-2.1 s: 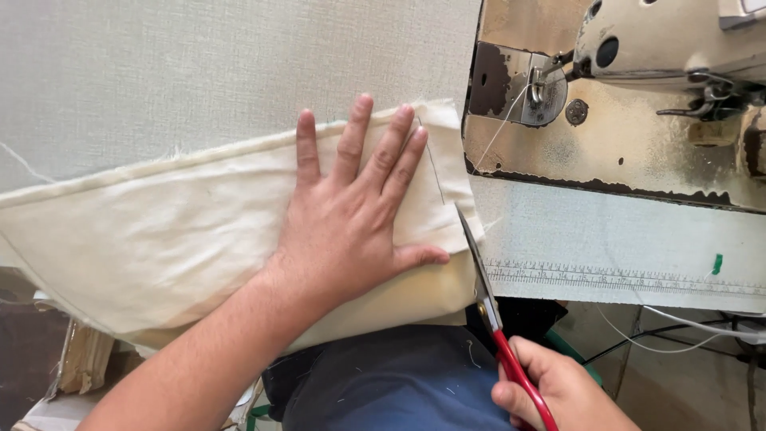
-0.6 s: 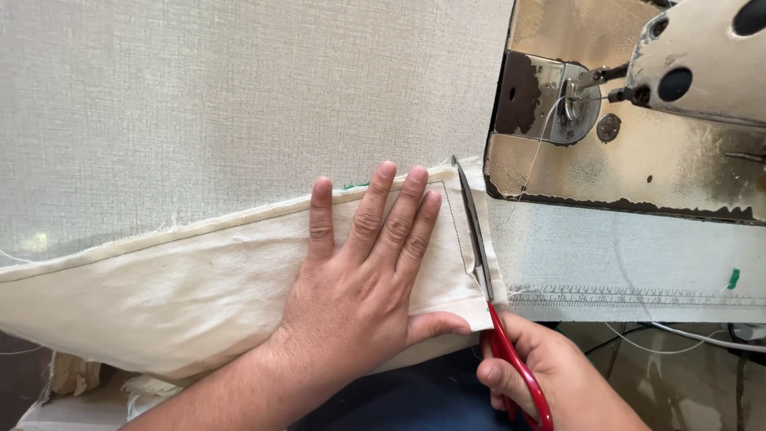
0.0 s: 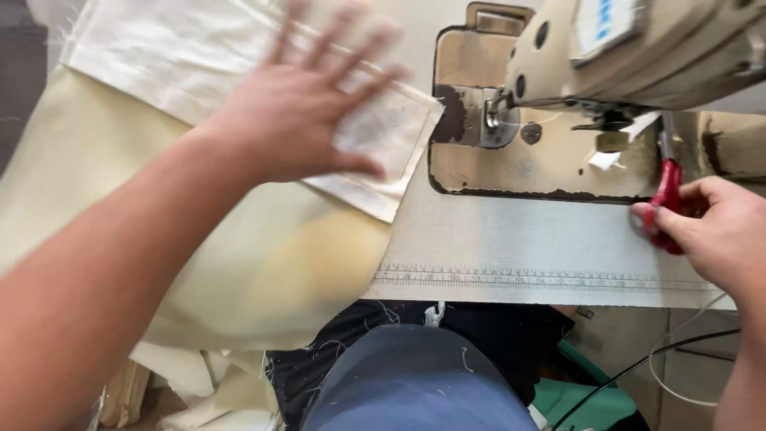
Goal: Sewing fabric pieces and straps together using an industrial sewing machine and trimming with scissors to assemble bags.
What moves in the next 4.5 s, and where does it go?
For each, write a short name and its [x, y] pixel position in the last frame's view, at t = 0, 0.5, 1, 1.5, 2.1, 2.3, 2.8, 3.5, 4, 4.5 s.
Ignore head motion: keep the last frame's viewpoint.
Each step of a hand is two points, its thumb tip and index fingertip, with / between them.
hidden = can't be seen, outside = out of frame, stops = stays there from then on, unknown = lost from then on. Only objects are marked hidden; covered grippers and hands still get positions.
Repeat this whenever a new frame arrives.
red-handled scissors: [668, 174] [675, 159] stops
cream and white fabric bag with green handle: [209, 168] [257, 144] [249, 182] [129, 62] [240, 153] [247, 140] stops
left hand: [377, 159]/[389, 56] [318, 76]/outside [190, 112]/[103, 72] [57, 58]/outside [253, 186]/[181, 120] [326, 175]/[247, 87] outside [587, 158]/[568, 146] [570, 145]/[563, 152] [464, 395]/[458, 393]
right hand: [644, 211]/[667, 205] [522, 121]/[523, 123] [514, 178]/[516, 172] [167, 137]/[195, 55] [327, 170]/[365, 85] [378, 245]/[395, 166] [536, 273]/[535, 252] [496, 223]/[480, 220] [555, 268]/[565, 234] [466, 419]/[423, 307]

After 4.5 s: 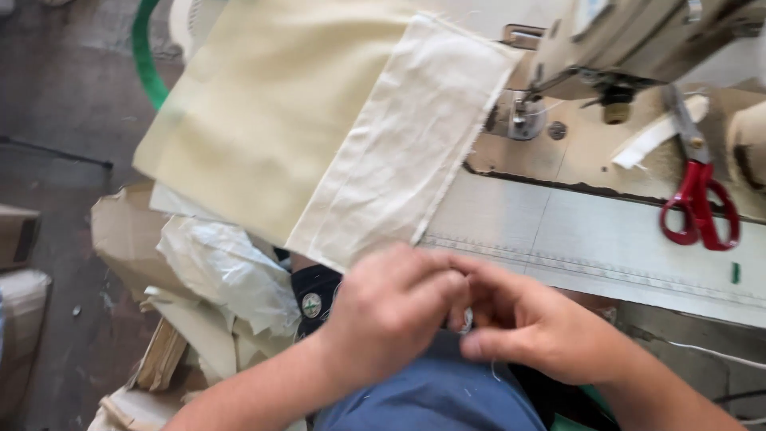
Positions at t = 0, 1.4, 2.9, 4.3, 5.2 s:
red-handled scissors: [697, 165] [697, 165] [697, 165] [527, 274] hidden
left hand: [462, 291]/[458, 298] [521, 90]/[522, 84] [505, 237]/[499, 248] [508, 151]/[495, 161] [517, 107]/[512, 102]
right hand: [465, 343]/[439, 253] [551, 109]/[548, 116] [582, 404]/[578, 388] [544, 317]/[523, 332] [584, 107]/[601, 128]

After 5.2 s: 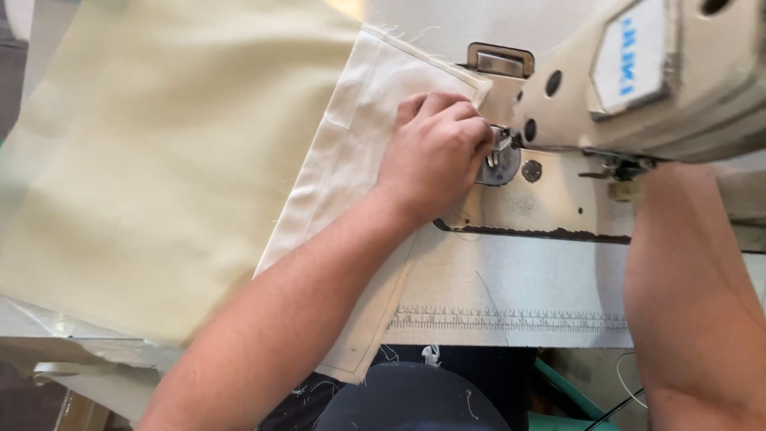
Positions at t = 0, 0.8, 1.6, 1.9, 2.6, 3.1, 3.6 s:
cream and white fabric bag with green handle: [227, 168] [227, 168] [227, 168] [227, 168] [227, 168] [227, 168] [264, 178]
left hand: [492, 148]/[486, 143] [476, 148]/[488, 153] [487, 146]/[487, 151] [500, 164]/[494, 135] [480, 173]/[476, 166] [498, 225]/[493, 175] outside
right hand: [559, 141]/[570, 156] [559, 80]/[550, 61] [509, 155]/[529, 174] [646, 144]/[636, 114] [509, 202]/[514, 194] [554, 194]/[560, 184] [427, 259]/[417, 238]

